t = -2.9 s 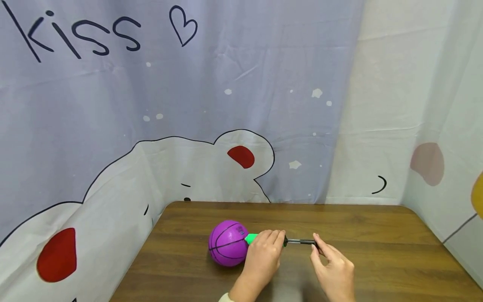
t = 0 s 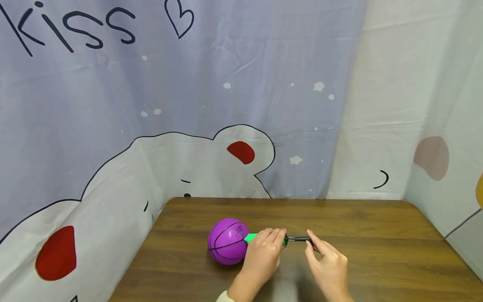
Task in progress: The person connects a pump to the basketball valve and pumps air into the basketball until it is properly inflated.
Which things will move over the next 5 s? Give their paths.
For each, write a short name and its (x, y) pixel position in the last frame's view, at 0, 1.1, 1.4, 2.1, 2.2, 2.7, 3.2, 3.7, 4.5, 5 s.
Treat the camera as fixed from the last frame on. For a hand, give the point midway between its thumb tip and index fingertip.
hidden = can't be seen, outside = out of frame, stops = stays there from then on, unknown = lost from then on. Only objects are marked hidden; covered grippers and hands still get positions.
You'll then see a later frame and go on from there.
right hand: (306, 234) (325, 233) (311, 233) (317, 235) (321, 234) (321, 233) (296, 236) (317, 232) (307, 235) (304, 238)

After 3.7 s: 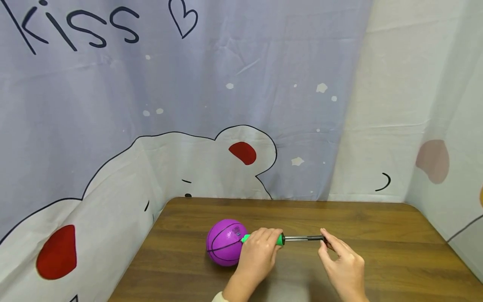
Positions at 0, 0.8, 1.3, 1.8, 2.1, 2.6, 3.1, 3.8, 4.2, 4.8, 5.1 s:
right hand: (319, 234) (309, 237) (306, 239) (327, 236) (325, 235) (302, 239) (317, 239) (324, 238) (304, 242) (323, 237) (327, 236)

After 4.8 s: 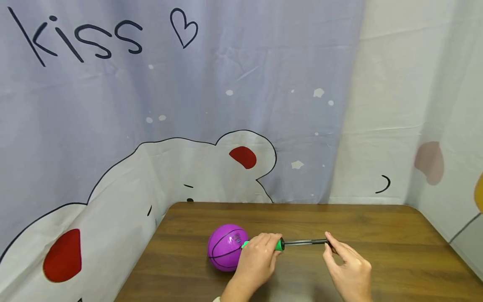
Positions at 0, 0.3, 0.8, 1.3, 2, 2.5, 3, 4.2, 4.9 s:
right hand: (322, 238) (326, 237) (302, 241) (320, 237) (309, 238) (316, 237) (323, 235) (325, 236) (308, 240)

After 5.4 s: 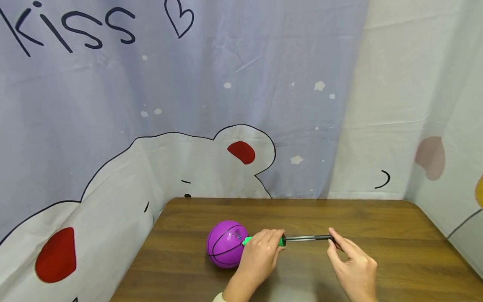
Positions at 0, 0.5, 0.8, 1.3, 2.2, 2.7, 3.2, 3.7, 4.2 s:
right hand: (327, 233) (303, 243) (309, 241) (326, 236) (316, 238) (324, 236) (301, 241) (325, 237) (310, 240)

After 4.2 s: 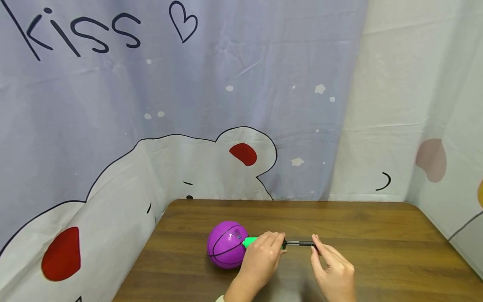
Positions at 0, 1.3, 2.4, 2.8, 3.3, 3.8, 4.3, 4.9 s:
right hand: (310, 240) (314, 238) (326, 235) (310, 241) (307, 241) (329, 238) (310, 239) (303, 241)

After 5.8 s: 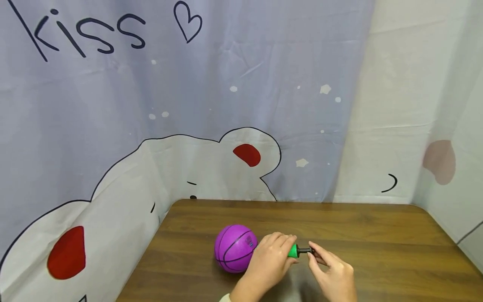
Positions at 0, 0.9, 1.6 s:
left hand: (294, 247) (260, 241) (256, 245)
right hand: (307, 247) (313, 246) (295, 245)

